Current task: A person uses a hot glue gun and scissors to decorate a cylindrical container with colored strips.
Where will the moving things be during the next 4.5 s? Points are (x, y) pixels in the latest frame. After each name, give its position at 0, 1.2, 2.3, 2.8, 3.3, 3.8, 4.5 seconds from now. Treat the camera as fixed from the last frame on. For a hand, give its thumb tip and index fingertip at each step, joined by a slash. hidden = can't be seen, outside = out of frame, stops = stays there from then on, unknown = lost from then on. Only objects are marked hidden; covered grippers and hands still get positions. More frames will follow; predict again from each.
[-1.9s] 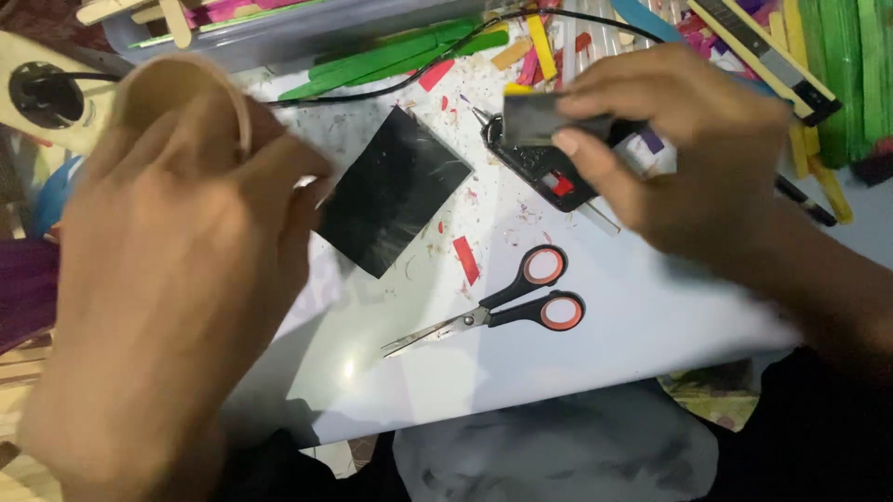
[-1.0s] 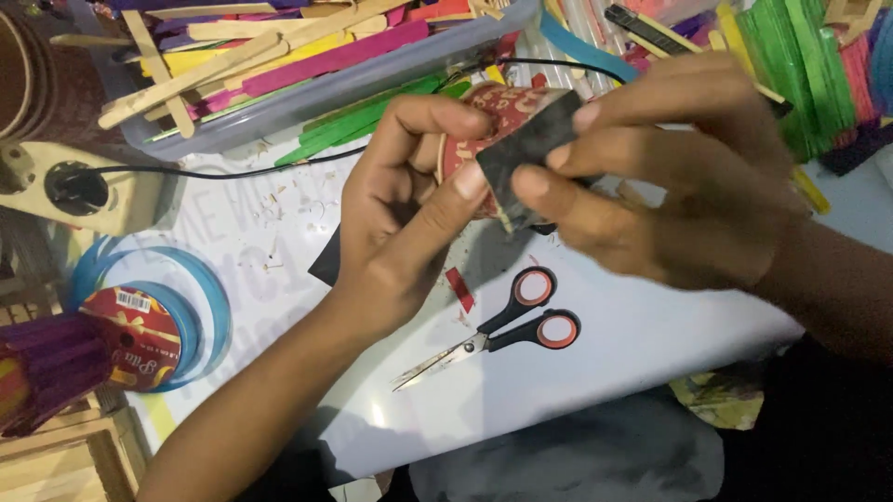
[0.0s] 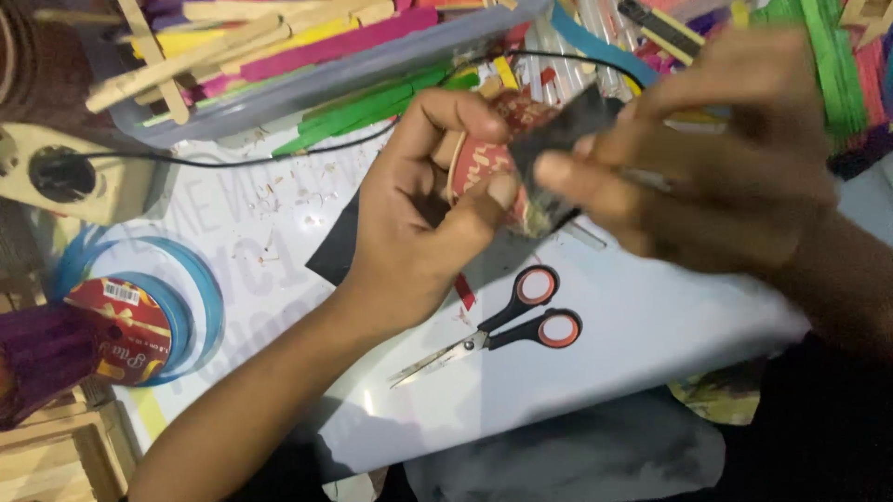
red paper cup with wooden base: (500, 160) (508, 147) (524, 150) (522, 149) (548, 162) (500, 162) (507, 123)
small dark sandpaper piece: (561, 146) (570, 155) (570, 190) (593, 162) (703, 124) (596, 132) (563, 131)
left hand: (507, 179)/(491, 142) (505, 180)/(491, 144) (507, 181)/(490, 152) (516, 181)/(494, 155) (502, 179)/(492, 151) (518, 190)/(481, 150) (528, 171)/(486, 148)
right hand: (596, 143)/(536, 174) (622, 153)/(545, 186) (606, 210)/(539, 215) (644, 207)/(548, 200) (702, 137)/(683, 135) (542, 190)/(568, 136) (608, 159)/(592, 147)

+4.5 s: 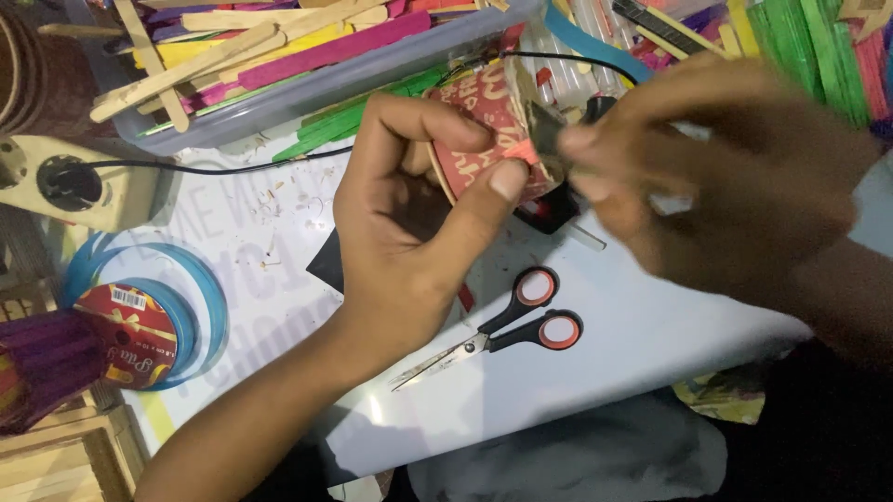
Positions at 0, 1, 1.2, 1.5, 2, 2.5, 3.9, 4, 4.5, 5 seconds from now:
red paper cup with wooden base: (491, 125) (501, 176) (512, 173) (517, 178) (522, 175) (515, 183) (290, 28) (324, 41) (405, 80) (397, 79)
small dark sandpaper piece: (544, 132) (570, 160) (575, 169) (567, 185) (563, 201) (579, 175) (456, 231) stops
scissors with black and orange handles: (481, 342) (481, 342) (481, 342) (481, 342) (481, 342) (481, 342) (534, 212) (545, 149) (522, 167) (529, 170)
left hand: (513, 173)/(471, 151) (505, 214)/(482, 178) (505, 220)/(489, 181) (508, 218)/(488, 180) (506, 215)/(482, 181) (513, 232)/(492, 191) (310, 84)/(170, 32) (355, 105)/(211, 49) (436, 187)/(250, 72) (433, 201)/(337, 149)
right hand: (599, 159)/(581, 147) (570, 201)/(525, 221) (563, 223)/(536, 236) (541, 221)/(537, 225) (577, 217)/(532, 226) (610, 244)/(578, 215) (640, 226)/(565, 167) (602, 183)/(578, 103) (564, 209)/(567, 149) (587, 186)/(574, 161)

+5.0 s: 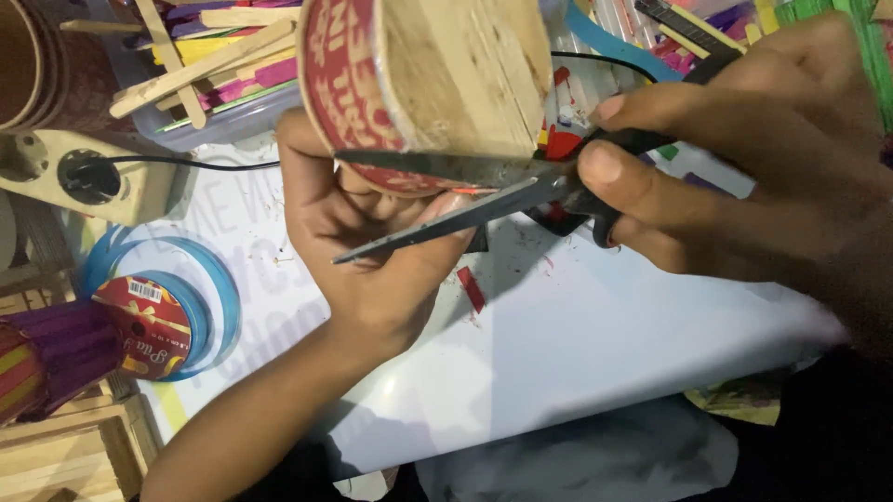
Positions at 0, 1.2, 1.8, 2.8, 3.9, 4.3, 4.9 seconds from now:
red paper cup with wooden base: (423, 86) (432, 88) (436, 93) (444, 97) (445, 79) (445, 93) (428, 93)
scissors with black and orange handles: (555, 181) (558, 193) (558, 192) (561, 206) (550, 178) (558, 195) (555, 186)
left hand: (456, 210)/(361, 155) (469, 210)/(384, 144) (481, 211)/(388, 135) (475, 210)/(392, 151) (480, 199)/(400, 149) (479, 207)/(390, 172) (471, 201)/(381, 147)
right hand: (610, 194)/(599, 169) (604, 222)/(596, 190) (598, 245)/(588, 188) (602, 248)/(593, 195) (561, 214)/(571, 175) (612, 216)/(582, 197) (571, 240)/(570, 183)

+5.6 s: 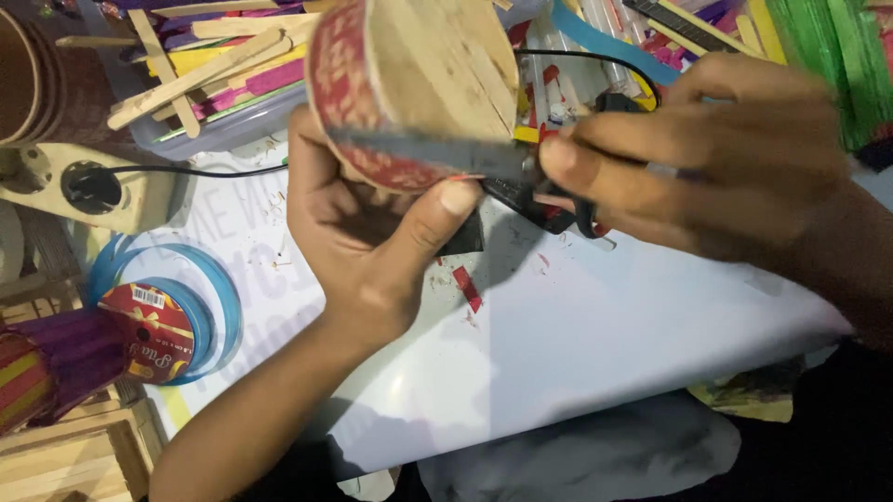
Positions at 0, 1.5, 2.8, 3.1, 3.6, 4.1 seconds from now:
red paper cup with wooden base: (414, 86) (412, 102) (412, 113) (381, 111) (443, 132) (523, 181)
black hot glue gun: (537, 202) (537, 202) (741, 75) (761, 67) (754, 138) (642, 205)
scissors with black and orange handles: (523, 163) (467, 294) stops
left hand: (458, 194)/(375, 136) (413, 141)/(305, 3) (454, 154)/(432, 155) (421, 140)/(434, 123) (474, 190)/(476, 150) (486, 227)/(504, 183)
right hand: (558, 173)/(561, 158) (551, 287)/(529, 304) (735, 133)/(667, 142) (818, 105)/(680, 57) (620, 138)/(641, 131) (541, 221)/(561, 148)

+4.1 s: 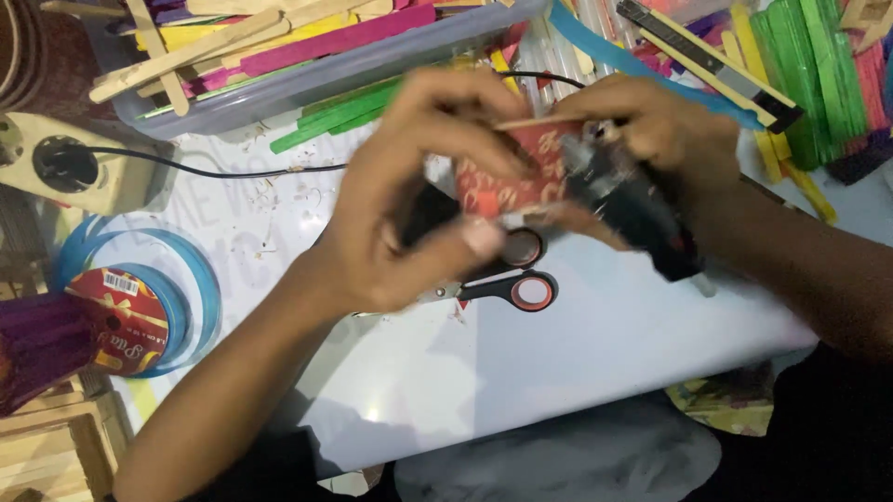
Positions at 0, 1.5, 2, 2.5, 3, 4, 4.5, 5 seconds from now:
red paper cup with wooden base: (523, 167) (432, 77) (417, 85) (388, 64) (430, 111) (429, 99) (429, 100) (390, 115)
black hot glue gun: (631, 202) (715, 142) (687, 109) (624, 64) (604, 107) (573, 134) (555, 131) (699, 70)
left hand: (485, 211)/(503, 169) (446, 123)/(383, 82) (450, 109)/(390, 51) (420, 100)/(336, 16) (471, 164)/(435, 88) (461, 169)/(401, 127) (460, 165)/(400, 119) (458, 186)/(438, 157)
right hand: (532, 217)/(554, 145) (661, 175)/(624, 148) (616, 154)/(646, 102) (575, 130)/(612, 76) (581, 142)/(582, 147) (577, 169)/(576, 114) (567, 183)/(567, 109) (741, 82)/(666, 94)

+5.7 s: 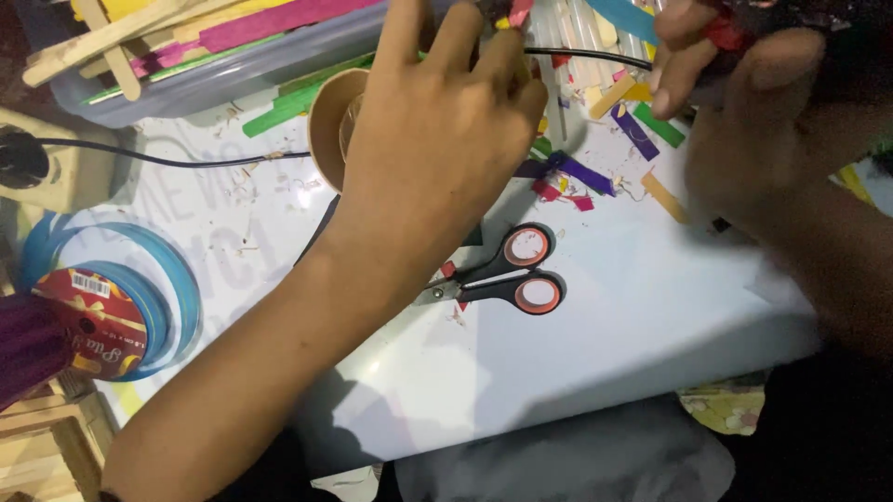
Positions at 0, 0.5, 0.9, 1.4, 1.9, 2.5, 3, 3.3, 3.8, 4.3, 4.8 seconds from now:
black hot glue gun: (795, 35) (803, 7) outside (545, 152) (527, 146) stops
scissors with black and orange handles: (452, 290) (452, 290) (452, 290) (452, 290) (452, 290) (475, 295) (575, 112) (593, 125) (571, 134) stops
short yellow craft stick: (478, 49) outside (424, 5) outside outside outside (467, 18) (490, 53) (492, 66) stops
left hand: (475, 59)/(487, 112) (437, 19)/outside outside outside outside outside (445, 58)/(472, 11) (459, 80)/(496, 48) (456, 90)/(489, 69) (460, 83)/(486, 84) (461, 82)/(493, 82)
right hand: (803, 60)/(674, 40) (771, 64)/(673, 88) (723, 67)/(653, 72) (565, 179)/(560, 101) (562, 270)/(533, 268) (581, 279)/(501, 246) (576, 246)/(579, 12) (593, 263)/(577, 79) (598, 275)/(583, 90) (592, 270)/(571, 91) (600, 268)/(577, 89)

